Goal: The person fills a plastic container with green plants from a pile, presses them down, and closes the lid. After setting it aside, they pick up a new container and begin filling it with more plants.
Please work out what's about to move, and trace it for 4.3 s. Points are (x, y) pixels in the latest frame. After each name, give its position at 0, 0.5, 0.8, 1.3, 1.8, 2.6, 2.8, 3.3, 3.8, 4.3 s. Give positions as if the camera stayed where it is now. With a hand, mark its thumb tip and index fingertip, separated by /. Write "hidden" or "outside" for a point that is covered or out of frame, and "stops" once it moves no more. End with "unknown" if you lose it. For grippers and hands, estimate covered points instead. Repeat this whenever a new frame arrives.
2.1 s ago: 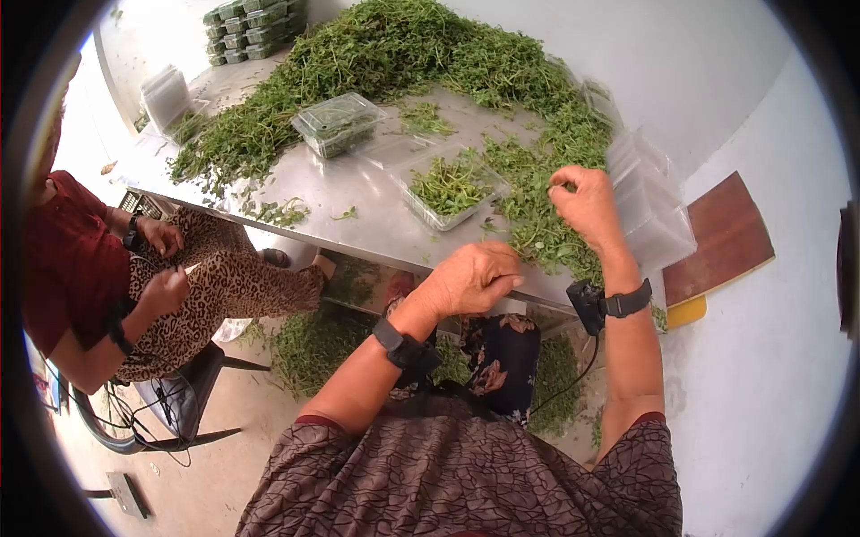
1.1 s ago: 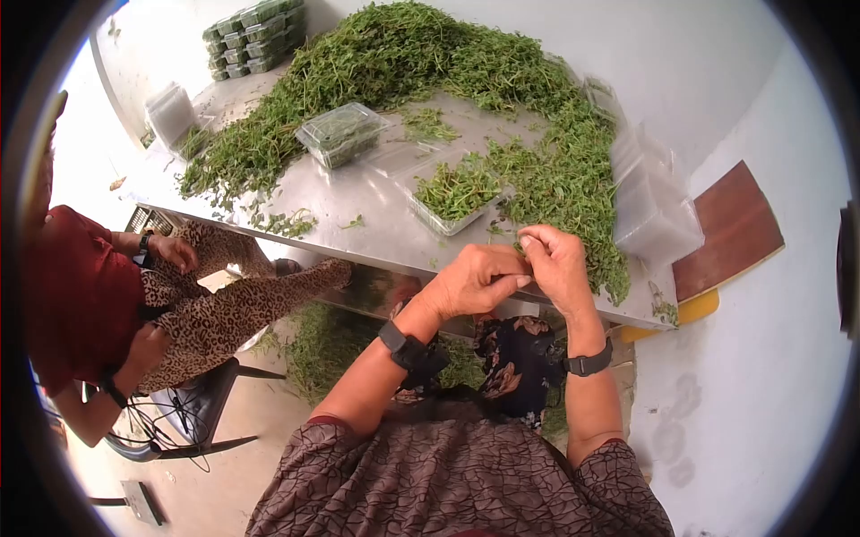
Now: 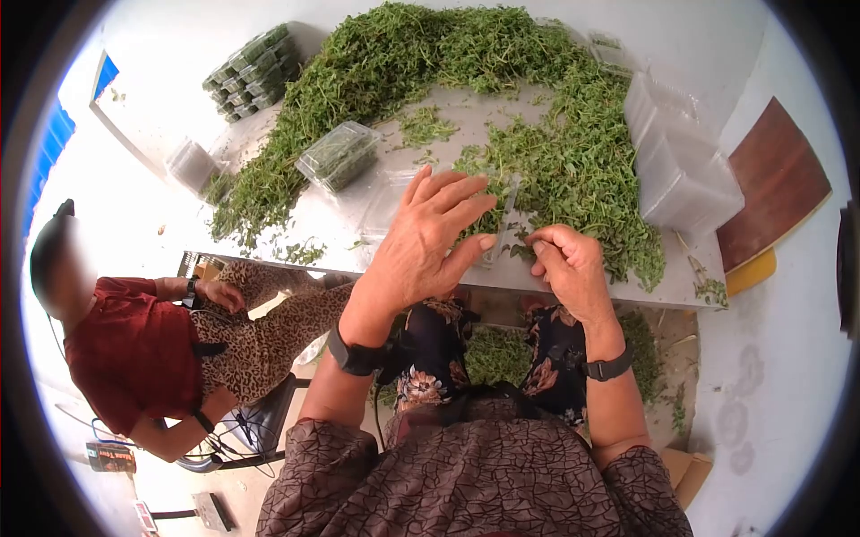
clear plastic clamshell container: (473, 222) (473, 221) (472, 214) (465, 211) stops
left hand: (492, 237)/(491, 201) (506, 220)/(500, 191) (478, 204)/(470, 176) (505, 251)/(485, 206) (490, 247)/(476, 211) (508, 340)/(510, 335) (514, 332)/(517, 331) (517, 327)/(521, 318) (524, 334)/(523, 336) (511, 331)/(513, 330)
right hand: (537, 244)/(529, 244) (538, 246)/(531, 246) (540, 247)/(530, 247) (538, 247)/(531, 246) (537, 248)/(528, 247) (601, 139)/(609, 118) (598, 130)/(606, 109) (602, 138)/(610, 134) (590, 152)/(598, 143) (566, 188)/(570, 155)

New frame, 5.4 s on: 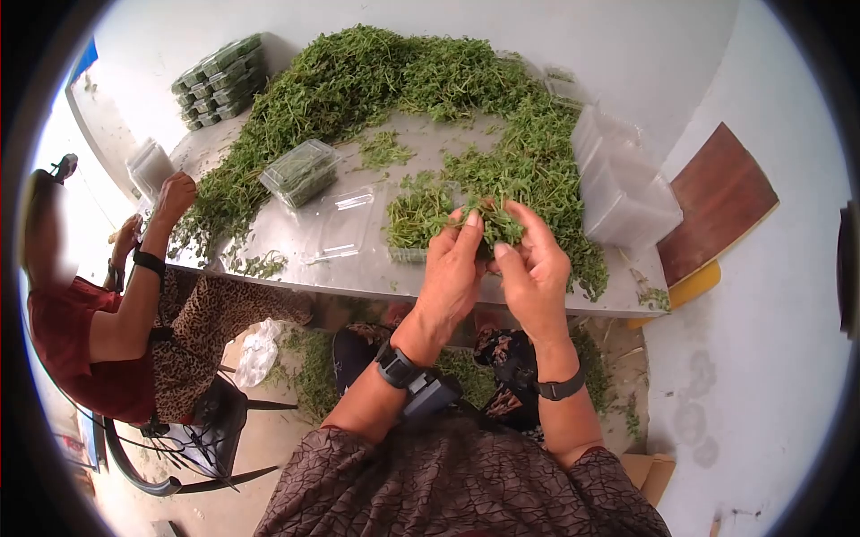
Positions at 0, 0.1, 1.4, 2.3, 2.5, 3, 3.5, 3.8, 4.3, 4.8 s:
handful of green plants: (494, 226) (494, 230) (494, 232) (381, 181) (373, 174) (390, 175) hidden hidden hidden hidden
left hand: (473, 216)/(492, 204) (469, 214)/(487, 208) (472, 220)/(492, 208) (403, 183)/(389, 169) (387, 185)/(390, 173) (413, 172)/(414, 151) (377, 190)/(383, 163) (397, 248)/(405, 236) (399, 255)/(405, 242) (460, 327)/(479, 313)
right hand: (499, 248)/(502, 211) (519, 237)/(514, 213) (524, 240)/(520, 236) (516, 246)/(512, 239) (514, 245)/(512, 236) (512, 246)/(509, 241) (510, 248)/(508, 242) (508, 249)/(506, 244) (509, 249)/(505, 245) (521, 243)/(514, 239)

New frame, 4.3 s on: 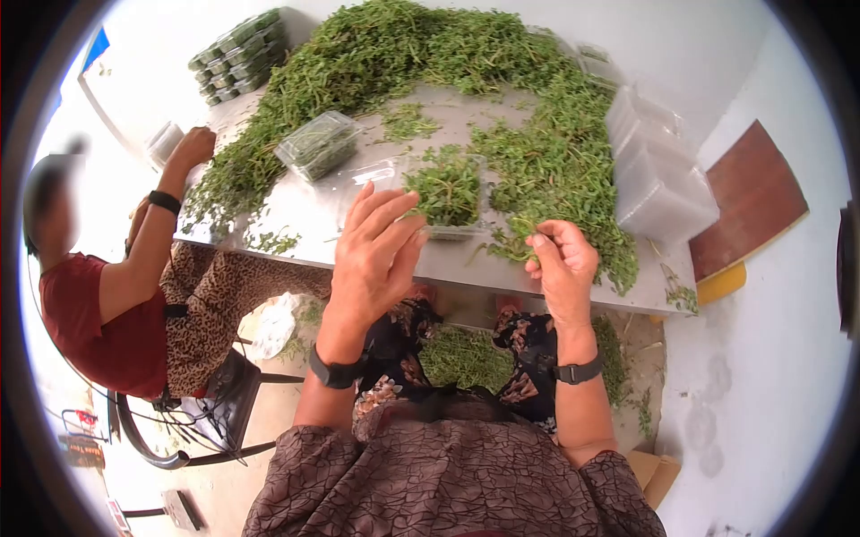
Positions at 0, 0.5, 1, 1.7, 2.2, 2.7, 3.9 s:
small bunch of green sprigs: (529, 246) (540, 244) (560, 218) (590, 176) (518, 177) hidden hidden
left hand: (417, 235)/(424, 221) (479, 316)/(501, 302) (474, 349)/(481, 342) (468, 356)/(488, 348) (467, 349)/(486, 342) (427, 316)/(442, 304) (437, 238)/(435, 210)
right hand: (537, 234)/(533, 229) (550, 228)/(543, 223) (569, 139)/(580, 143) (578, 155)/(578, 148) (509, 148)/(510, 147) (495, 188)/(499, 167) (469, 200)/(469, 176)

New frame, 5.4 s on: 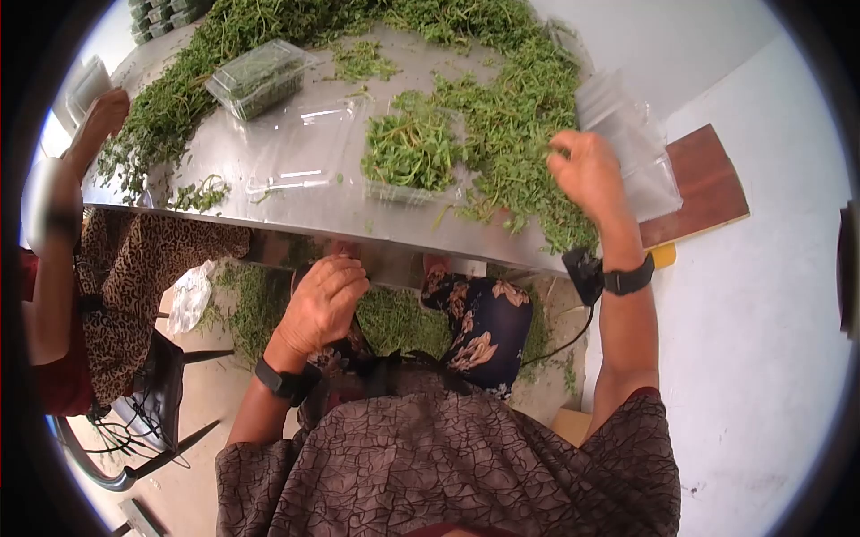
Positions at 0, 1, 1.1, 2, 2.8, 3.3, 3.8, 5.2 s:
clump of leafy green stems: (555, 150) (499, 86) (461, 87) hidden hidden hidden hidden hidden
left hand: (349, 295)/(365, 283) (350, 289)/(356, 282) (351, 289)/(357, 282) (353, 287)/(359, 279) (352, 294)/(358, 284) (379, 216)/(383, 163) (378, 223)/(392, 192) (413, 245)/(407, 209)
right hand: (552, 164)/(553, 162) (507, 97)/(514, 112) (478, 90)/(479, 99) (522, 218)/(508, 207) (564, 257)/(564, 218) (470, 185)/(469, 133) (465, 195)/(453, 147) (416, 97)/(404, 89)

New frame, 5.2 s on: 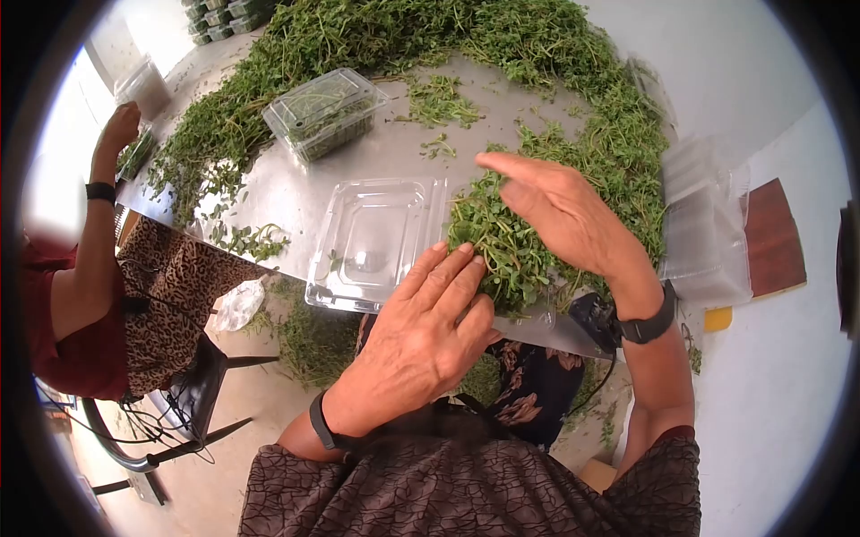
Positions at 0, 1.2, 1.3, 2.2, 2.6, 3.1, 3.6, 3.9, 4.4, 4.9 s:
clear plastic clamshell container: (504, 252) (508, 257) (507, 258) (506, 269) (509, 273) (501, 258) (523, 267) (525, 326) (506, 328) (506, 293)
left hand: (482, 337)/(483, 307) (507, 337)/(518, 272) (508, 335)/(520, 272) (461, 322)/(501, 278) (426, 325)/(449, 281) (306, 304)/(302, 258) (307, 309)/(318, 284) (487, 399)/(522, 391) (518, 287)/(544, 273) (551, 191)/(535, 176)
right hand: (506, 183)/(490, 160) (542, 256)/(539, 218) (535, 256)/(535, 220) (519, 341)/(520, 300) (558, 318)/(575, 267) (530, 258)/(534, 217) (593, 305)/(598, 255) (582, 334)/(584, 277) (586, 294)/(569, 241) (553, 271)/(561, 233)

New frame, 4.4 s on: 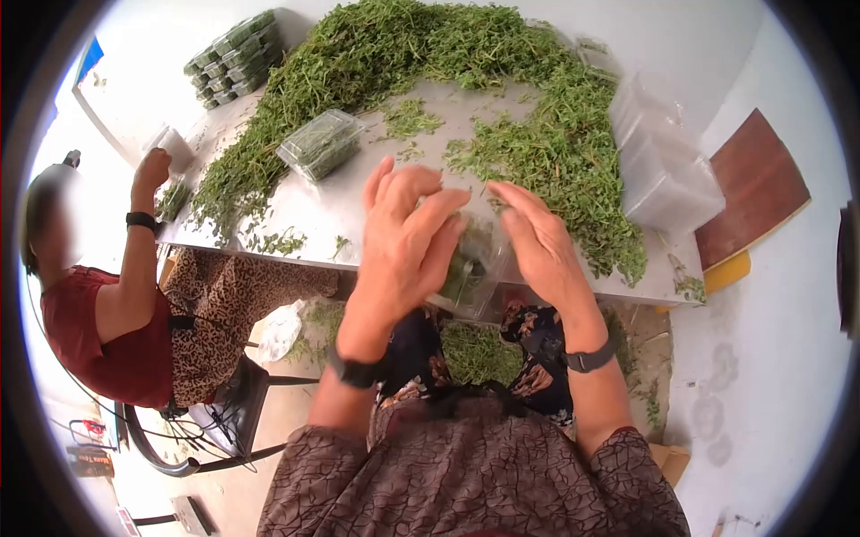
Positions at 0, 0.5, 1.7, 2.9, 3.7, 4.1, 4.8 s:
clear plastic clamshell container: (460, 255) (465, 237) (459, 229) (467, 232) (461, 234) (455, 239) (455, 228)
left hand: (452, 214)/(460, 194) (466, 147)/(458, 142) (394, 210)/(399, 197) (424, 205)/(432, 201) (418, 182)/(426, 193) (422, 199)/(424, 183) (445, 228)/(442, 180)
right hand: (511, 211)/(501, 184) (492, 208)/(504, 185) (526, 196)/(521, 195) (535, 193)/(526, 189) (538, 195)/(530, 189) (566, 212)/(559, 209) (537, 303)/(564, 285)

